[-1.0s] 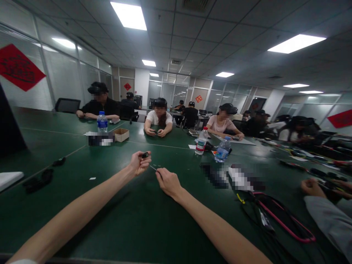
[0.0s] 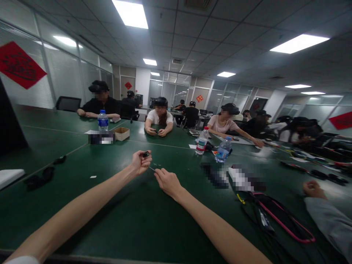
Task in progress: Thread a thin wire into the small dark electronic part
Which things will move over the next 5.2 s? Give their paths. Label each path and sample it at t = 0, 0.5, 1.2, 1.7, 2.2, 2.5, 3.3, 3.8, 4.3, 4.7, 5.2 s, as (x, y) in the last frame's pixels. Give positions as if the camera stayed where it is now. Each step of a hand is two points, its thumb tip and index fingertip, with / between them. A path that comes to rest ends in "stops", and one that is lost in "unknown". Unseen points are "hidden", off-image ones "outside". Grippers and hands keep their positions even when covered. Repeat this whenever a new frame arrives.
small dark electronic part: (146, 154) (147, 152) (147, 152) (148, 152) (150, 153) (150, 157) (150, 160) (152, 161) (152, 162) (151, 162) (149, 161)
thin metal tool with black handle: (156, 172) (158, 169) (158, 170) (157, 170) (160, 171) (163, 167) (160, 168) (161, 167) (161, 169) (162, 168) (160, 166)
left hand: (147, 152)/(148, 151) (148, 151)/(149, 150) (148, 151)/(150, 149) (149, 151)/(150, 149) (150, 150)/(151, 153) (151, 155)/(151, 156) (151, 157)/(153, 158) stops
right hand: (156, 174)/(155, 172) (158, 173)/(157, 171) (158, 173)/(157, 170) (158, 173)/(156, 170) (159, 172)/(158, 171) (163, 168)/(162, 168) (160, 171)/(159, 166) (161, 169)/(160, 166) stops

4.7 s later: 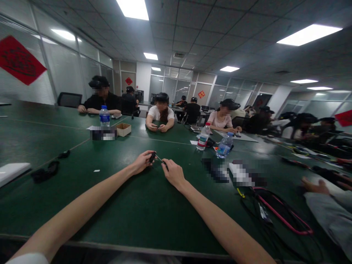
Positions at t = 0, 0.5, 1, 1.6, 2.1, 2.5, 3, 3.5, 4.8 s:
small dark electronic part: (152, 157) (151, 156) (151, 158) (151, 161) (150, 157) (149, 158) (150, 155) (151, 155) (155, 149)
thin metal tool with black handle: (163, 163) (162, 161) (162, 162) (152, 175) (160, 167) (159, 166) (160, 164) (162, 165) (159, 165)
left hand: (153, 154)/(155, 152) (153, 153)/(156, 153) (154, 154)/(156, 157) (155, 157)/(156, 161) (151, 150)/(155, 158) (151, 150)/(154, 154) (151, 152)/(155, 152) (150, 152)/(152, 150) (153, 147)/(157, 145)
right hand: (163, 164)/(162, 160) (164, 163)/(163, 160) (163, 165)/(161, 163) (154, 176)/(155, 175) (158, 169)/(157, 165) (159, 169)/(156, 162) (160, 167)/(158, 161) (162, 165)/(160, 159) (159, 169)/(157, 162)

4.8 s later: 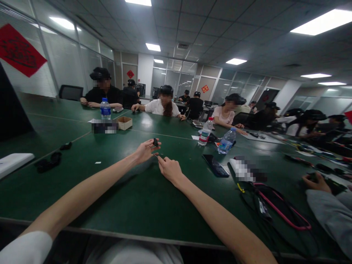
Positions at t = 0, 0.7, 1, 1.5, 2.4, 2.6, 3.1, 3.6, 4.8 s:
small dark electronic part: (156, 142) (151, 138) (151, 137) (151, 137) (151, 149) stops
left hand: (154, 141)/(158, 139) (150, 138)/(154, 136) (150, 136)/(154, 134) (150, 136)/(154, 134) (152, 146)/(156, 147) stops

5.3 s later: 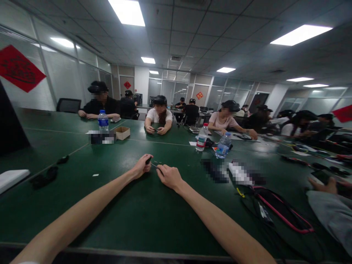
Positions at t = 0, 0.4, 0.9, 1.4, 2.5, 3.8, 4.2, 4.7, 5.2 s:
small dark electronic part: (148, 161) (149, 162) (150, 160) (149, 159) (157, 161) (155, 165) (157, 163) stops
thin metal tool with black handle: (158, 168) (158, 166) (158, 166) (167, 161) (164, 163) (163, 167) stops
left hand: (151, 154)/(152, 157) (152, 154)/(153, 156) (153, 154)/(154, 156) (152, 154)/(153, 156) (159, 161)/(158, 164) (161, 168)/(162, 165) (161, 166)/(161, 163) (160, 167)/(161, 162) (159, 163)/(159, 161)
right hand: (158, 170)/(157, 166) (158, 169)/(158, 166) (158, 170)/(159, 166) (166, 165)/(168, 165) (163, 168)/(163, 161) (162, 171)/(162, 164) stops

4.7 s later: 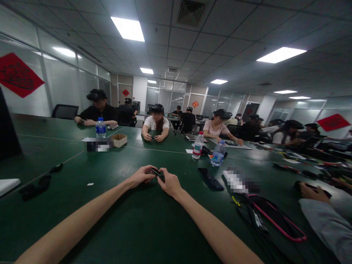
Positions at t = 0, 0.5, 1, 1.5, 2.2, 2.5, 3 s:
small dark electronic part: (153, 171) (153, 169) (150, 172) (147, 168) stops
left hand: (156, 175)/(158, 170) (155, 171)/(156, 169) (152, 167)/(151, 171) (148, 161)/(149, 169) stops
right hand: (159, 177)/(160, 171) (158, 178)/(158, 172) (157, 179)/(154, 172) (156, 179)/(156, 175) stops

